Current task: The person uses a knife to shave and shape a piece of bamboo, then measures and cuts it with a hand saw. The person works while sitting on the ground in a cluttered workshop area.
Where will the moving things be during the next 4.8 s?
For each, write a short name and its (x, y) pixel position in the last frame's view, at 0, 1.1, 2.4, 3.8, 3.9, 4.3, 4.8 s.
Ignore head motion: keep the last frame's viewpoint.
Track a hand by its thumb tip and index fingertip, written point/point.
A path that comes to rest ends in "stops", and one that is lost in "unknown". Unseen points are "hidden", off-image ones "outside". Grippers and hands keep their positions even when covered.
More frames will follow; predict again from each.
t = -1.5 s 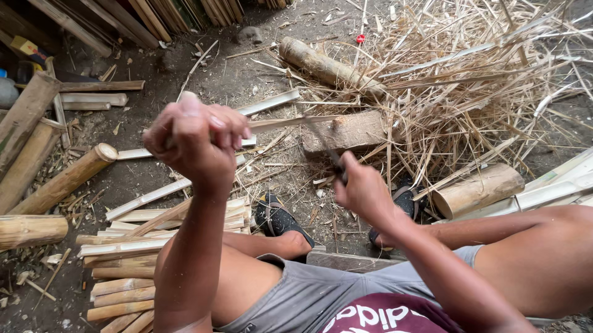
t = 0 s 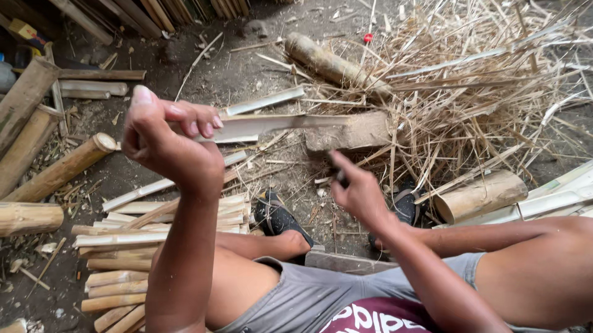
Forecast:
long-bladed knife: (330, 159) (322, 143) (357, 144) (348, 134) (321, 126) (286, 123) (320, 124)
split bamboo strip: (250, 127) (239, 123) (228, 97) (223, 96) (216, 97) (223, 92) (217, 87)
left hand: (142, 100)/(175, 130) (135, 85)/(164, 118) (168, 71)/(168, 61) (158, 61)/(160, 69) (174, 64)/(171, 80) (173, 48)/(172, 64) (167, 49)/(169, 64)
right hand: (336, 176)/(330, 138) (338, 181)/(331, 146) (365, 175)/(366, 157) (365, 169)/(362, 151) (352, 175)/(346, 152) (316, 179)/(306, 144) (342, 172)/(337, 145)

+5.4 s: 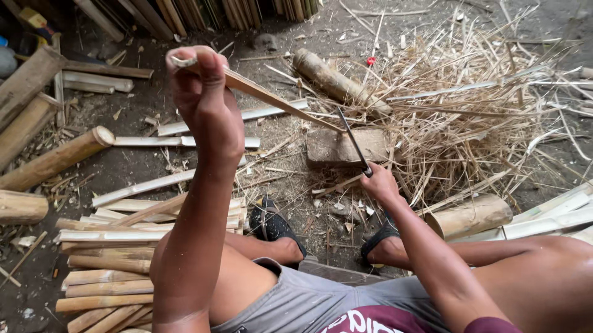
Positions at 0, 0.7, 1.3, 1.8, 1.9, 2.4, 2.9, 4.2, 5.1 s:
long-bladed knife: (356, 145) (366, 161) (376, 157) (267, 157) (319, 169) (340, 166) (324, 164) (340, 164) (317, 172)
split bamboo strip: (255, 92) (317, 222) (262, 90) (283, 137) (280, 136) (271, 126) (283, 130) (293, 129) (271, 116)
left hand: (204, 53)/(207, 63) (340, 152)/(331, 156) (310, 100)/(314, 99) (174, 114)/(197, 121) (168, 116)/(195, 126) (144, 100)/(174, 109) (144, 106)/(183, 134) (173, 111)/(217, 132) (192, 77)/(197, 122)
right hand: (361, 174)/(364, 158) (368, 185)/(368, 184) (373, 186)/(377, 172) (311, 211)/(306, 176) (323, 198)/(322, 164) (340, 187)/(346, 183) (325, 186)/(330, 176) (354, 200)/(355, 189) (324, 196)/(329, 185)

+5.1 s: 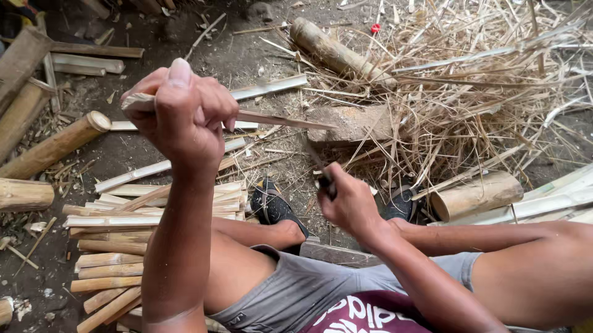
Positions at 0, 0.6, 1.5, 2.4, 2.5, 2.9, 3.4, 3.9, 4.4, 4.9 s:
long-bladed knife: (317, 163) (315, 133) (311, 123) (262, 131) (231, 148) (205, 188) (222, 176) (254, 120) (311, 116) (320, 135)
split bamboo strip: (246, 117) (254, 117) (264, 111) (158, 141) (141, 189) (135, 222) (137, 203) stops
split bamboo strip: (232, 125) (232, 125) (232, 125) (232, 125) (232, 125) (232, 125) (232, 125) (125, 118) (229, 28) (260, 38)
left hand: (171, 75)/(183, 121) (200, 114)/(219, 109) (206, 74)/(224, 89) (140, 114)/(135, 118) (129, 150)/(121, 160) (168, 211)/(138, 222) (167, 189)/(150, 188) (234, 140)/(237, 132) (220, 32)/(216, 25) (253, 21)/(248, 24)
right hand: (325, 187)/(329, 176) (341, 189)/(344, 187) (328, 180)/(334, 174) (280, 170)/(286, 166) (254, 179)/(262, 174) (234, 203)/(241, 196) (248, 176)/(252, 178) (265, 147)/(271, 146) (315, 154)/(320, 153) (323, 168)/(330, 164)

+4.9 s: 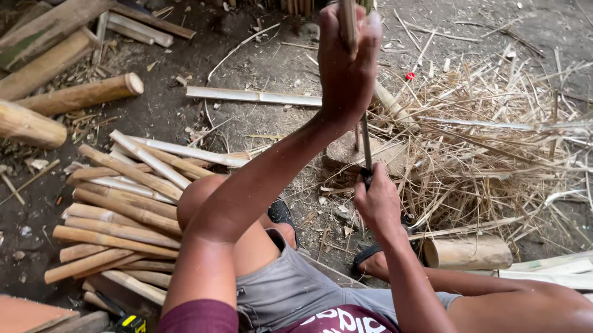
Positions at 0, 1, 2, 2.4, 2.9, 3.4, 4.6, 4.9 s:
long-bladed knife: (366, 148) (417, 106) (382, 94) (355, 108) (363, 136) (355, 160) (375, 125) (377, 126)
split bamboo strip: (350, 42) (382, 89) (401, 85) (400, 87) (386, 82) (374, 86) outside (569, 94)
left hand: (370, 22)/(361, 24) (361, 42)/(359, 30) (352, 77)/(347, 63) (338, 73)/(331, 60) (330, 74)/(325, 63) (310, 66)/(304, 57) (355, 130)/(356, 122) (350, 128)/(352, 123)
right hand: (360, 179)/(367, 178) (393, 173)/(403, 176) (383, 181)/(391, 172) (374, 181)/(382, 177) (366, 177)/(375, 175) (360, 188)/(365, 182) (378, 193)/(387, 186) (375, 183)/(382, 178)

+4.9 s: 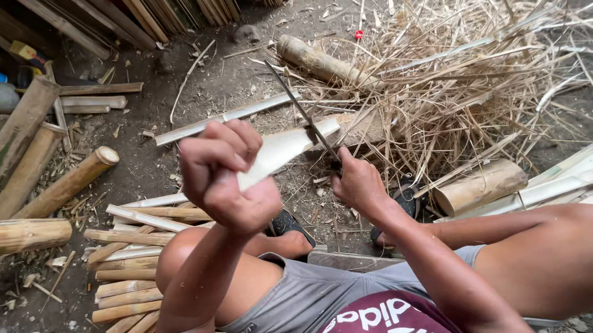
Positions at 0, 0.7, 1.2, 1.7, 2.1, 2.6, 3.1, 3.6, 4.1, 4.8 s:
long-bladed knife: (309, 120) (245, 138) (321, 151) (337, 140) (302, 136) (308, 134) (328, 133) (309, 134) (339, 139) (343, 151)
split bamboo strip: (276, 152) (235, 153) (225, 151) (226, 139) (249, 146) (238, 135) (233, 134) (222, 141) (219, 137) (218, 112)
left hand: (237, 166)/(234, 163) (175, 161)/(174, 157) (175, 147)/(176, 147) (102, 120)/(175, 125) (156, 121)/(216, 148) (121, 112)/(183, 136) (126, 99)/(173, 134) (99, 95)/(151, 126) (92, 96)/(140, 128) (176, 99)/(156, 84)
right hand: (330, 175)/(335, 168) (309, 185)/(316, 176) (334, 172)/(334, 164) (354, 179)/(356, 167) (330, 196)/(334, 186) (332, 181)/(334, 171) (349, 177)/(351, 169) (327, 178)/(329, 170) (352, 168)/(355, 158) (356, 181)/(358, 170)

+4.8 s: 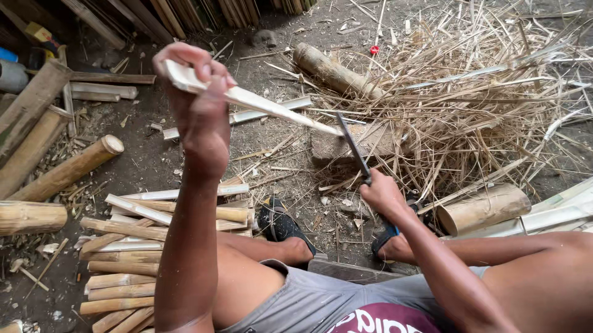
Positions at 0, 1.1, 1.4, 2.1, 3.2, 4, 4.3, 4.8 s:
long-bladed knife: (357, 155) (340, 137) (319, 113) (343, 136) (375, 150) (343, 160) (314, 137) (340, 156)
split bamboo strip: (255, 103) (253, 103) (277, 100) (243, 93) (294, 210) (252, 114) (246, 129) (240, 128)
left hand: (216, 84)/(198, 68) (235, 80)/(208, 85) (268, 75)/(229, 82) (214, 56)/(191, 69) (331, 144)/(335, 151) (199, 83)/(211, 78) (165, 103)/(195, 111) (152, 96)/(175, 103)
right hand: (367, 187)/(370, 176) (360, 182)/(360, 170) (337, 180)/(345, 174) (351, 173)/(355, 170) (376, 175)/(380, 170) (348, 188)/(354, 179) (326, 186)/(331, 176) (342, 171)/(348, 162)

